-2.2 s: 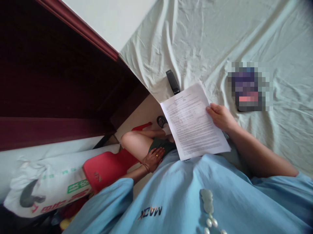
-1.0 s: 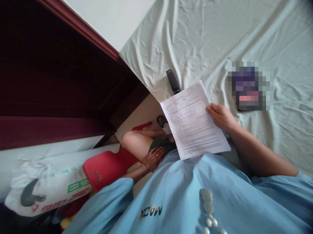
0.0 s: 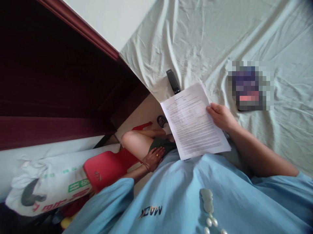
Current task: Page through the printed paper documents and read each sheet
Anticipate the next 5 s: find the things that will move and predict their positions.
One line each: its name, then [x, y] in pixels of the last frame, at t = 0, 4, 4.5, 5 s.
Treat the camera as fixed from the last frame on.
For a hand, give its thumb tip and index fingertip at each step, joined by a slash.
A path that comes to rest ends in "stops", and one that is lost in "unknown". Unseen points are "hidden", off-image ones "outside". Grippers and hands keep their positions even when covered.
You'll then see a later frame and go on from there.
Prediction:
stack of printed white paper sheets: [195, 121] [191, 130] [191, 130] [195, 126]
right hand: [206, 107]/[213, 113] [203, 111]/[199, 113] [203, 111]/[201, 115] [205, 107]/[209, 114]

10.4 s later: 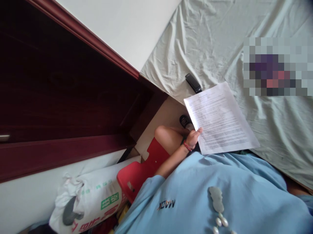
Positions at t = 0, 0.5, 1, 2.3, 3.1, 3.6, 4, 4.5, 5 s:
stack of printed white paper sheets: [219, 119] [219, 119] [218, 116] [223, 111] [228, 107] stops
left hand: [203, 127]/[206, 129] [205, 128]/[207, 129] [207, 125]/[211, 126] [206, 122]/[201, 130] [204, 120]/[194, 120] [205, 119]/[204, 121] [206, 118]/[201, 122] [203, 114]/[197, 121] [204, 118]/[198, 117]

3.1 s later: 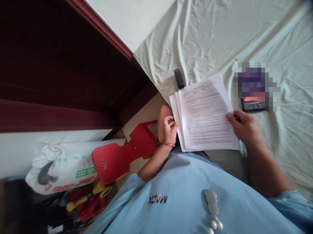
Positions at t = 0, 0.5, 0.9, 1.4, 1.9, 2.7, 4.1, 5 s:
left hand: [180, 121]/[174, 119] [182, 120]/[182, 122] [184, 119]/[179, 122] [180, 115]/[176, 120] [182, 119]/[178, 116] [185, 121]/[181, 123] [181, 116]/[177, 121] [183, 118]/[182, 118]

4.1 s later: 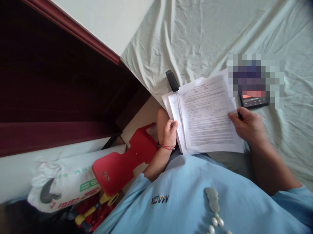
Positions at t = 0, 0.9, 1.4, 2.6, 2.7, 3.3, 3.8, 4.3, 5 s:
stack of printed white paper sheets: [206, 114] [206, 115] [205, 116] [206, 115] [206, 115] [206, 115] [206, 115] [203, 117] [200, 118]
left hand: [179, 121]/[175, 125] [181, 121]/[180, 121] [183, 123]/[180, 123] [181, 122]/[172, 118] [181, 120]/[177, 120] [181, 120]/[178, 122] [177, 119]/[174, 123] stops
right hand: [229, 115]/[233, 119] [227, 116]/[236, 122] [227, 117]/[236, 123] [229, 115]/[236, 122] [229, 114]/[236, 122] [228, 115]/[234, 122] [229, 114]/[235, 122] [224, 116]/[236, 125] [222, 118]/[233, 126]

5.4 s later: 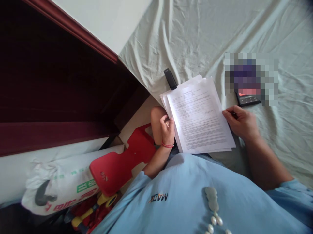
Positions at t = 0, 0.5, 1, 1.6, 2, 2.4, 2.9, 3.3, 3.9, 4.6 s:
stack of printed white paper sheets: [198, 116] [195, 117] [198, 119] [197, 98] [209, 102] [208, 134] [205, 129] [203, 126] [199, 116] [203, 119]
left hand: [173, 117]/[168, 117] [183, 120]/[177, 112] [185, 126]/[182, 121] [174, 127]/[176, 115] [175, 117]/[175, 105] [175, 115]/[177, 111] [176, 120]/[176, 113] unknown
right hand: [223, 113]/[224, 116] [220, 116]/[217, 114] [219, 114]/[217, 109] [213, 119]/[212, 106] [214, 107]/[210, 92] [205, 117]/[200, 112] [203, 118]/[197, 110] [208, 103]/[208, 109] [210, 111]/[208, 113] [210, 103]/[214, 104]

